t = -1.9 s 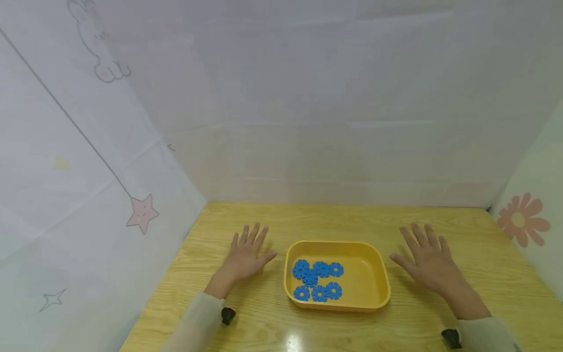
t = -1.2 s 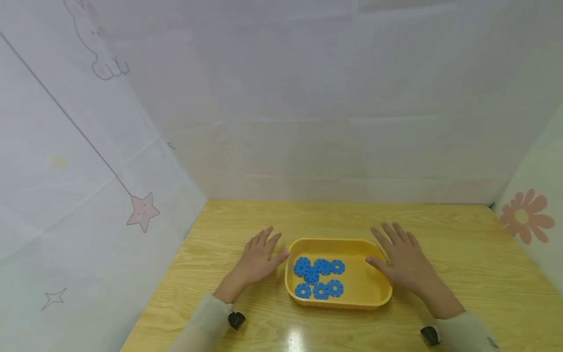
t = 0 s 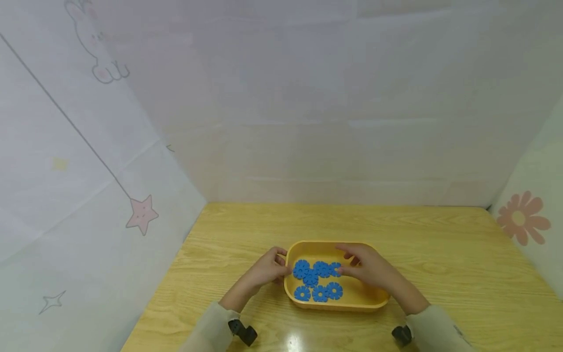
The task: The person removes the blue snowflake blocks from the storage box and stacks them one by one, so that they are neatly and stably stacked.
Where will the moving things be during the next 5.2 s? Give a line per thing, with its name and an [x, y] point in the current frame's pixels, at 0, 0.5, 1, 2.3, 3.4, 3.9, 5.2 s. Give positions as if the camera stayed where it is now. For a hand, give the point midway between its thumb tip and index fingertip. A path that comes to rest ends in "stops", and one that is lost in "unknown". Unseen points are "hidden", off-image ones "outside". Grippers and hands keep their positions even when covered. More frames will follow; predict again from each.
blue snowflake block: [335, 269] [335, 269] [335, 270] [342, 269] [389, 247] [402, 247] [401, 253]
right hand: [329, 259] [326, 267] [325, 269] [332, 271] [379, 248] [393, 249] [393, 253]

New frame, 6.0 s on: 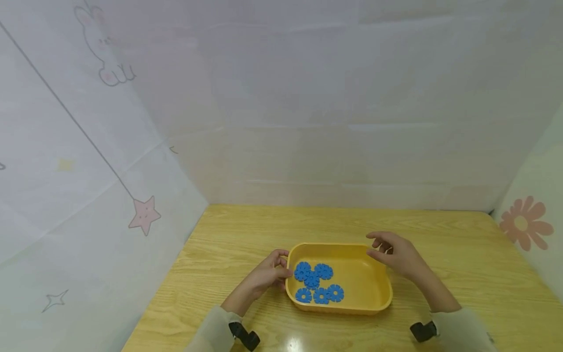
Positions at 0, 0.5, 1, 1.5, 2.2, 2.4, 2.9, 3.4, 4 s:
right hand: [359, 245] [338, 262] [326, 283] [326, 295] [326, 296] [326, 296] [328, 293] stops

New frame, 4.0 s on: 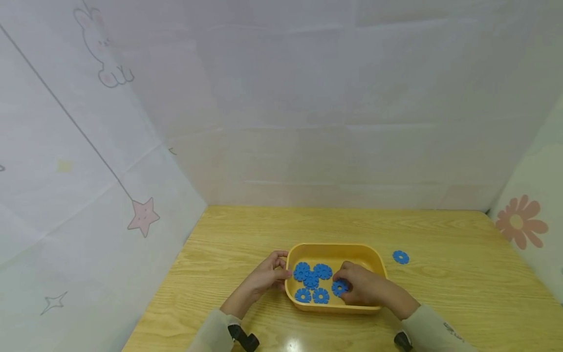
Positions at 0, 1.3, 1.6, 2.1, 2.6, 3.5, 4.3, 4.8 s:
blue snowflake block: [340, 287] [373, 253] [390, 249] [400, 249] [402, 254] stops
right hand: [329, 290] [365, 254] [380, 250] [391, 250] [394, 256] [392, 258] [369, 245] [342, 257]

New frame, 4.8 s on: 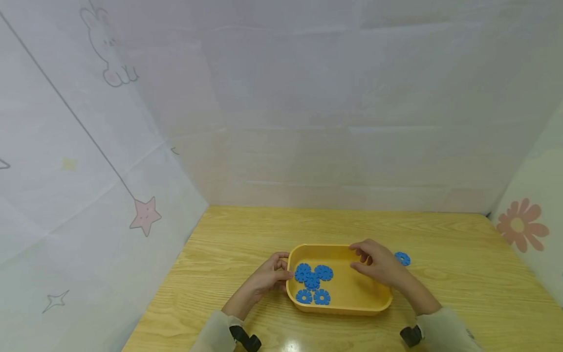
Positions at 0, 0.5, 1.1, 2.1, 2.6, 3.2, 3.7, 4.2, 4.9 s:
blue snowflake block: [325, 273] [325, 273] [325, 273] [325, 272] [327, 271] [332, 264] [350, 257] [377, 250] [400, 250]
right hand: [343, 258] [327, 264] [315, 273] [313, 273] [314, 274] [322, 266] [339, 259] [367, 252] [390, 251]

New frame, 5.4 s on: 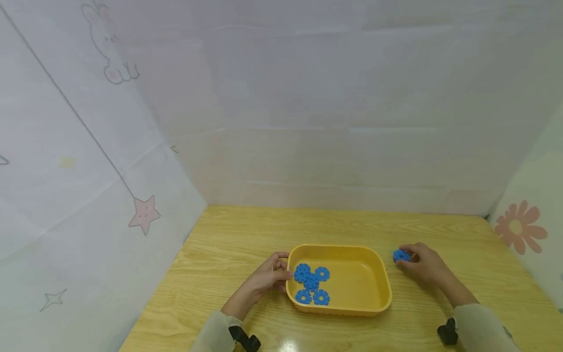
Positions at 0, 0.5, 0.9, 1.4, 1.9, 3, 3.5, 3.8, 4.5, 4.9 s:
right hand: [391, 257] [392, 259] [391, 260] [391, 260] [378, 244] [323, 261] [315, 268] [314, 273] stops

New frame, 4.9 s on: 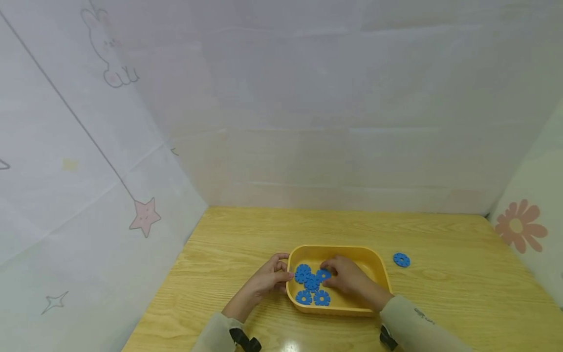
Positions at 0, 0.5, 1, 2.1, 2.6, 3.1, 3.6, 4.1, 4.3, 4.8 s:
blue snowflake block: [323, 276] [328, 274] [340, 262] [387, 251] [402, 250] [403, 254] [403, 256] stops
right hand: [314, 277] [318, 276] [332, 264] [378, 252] [392, 253] [394, 256] [394, 258] [393, 259] [393, 260] [393, 245]

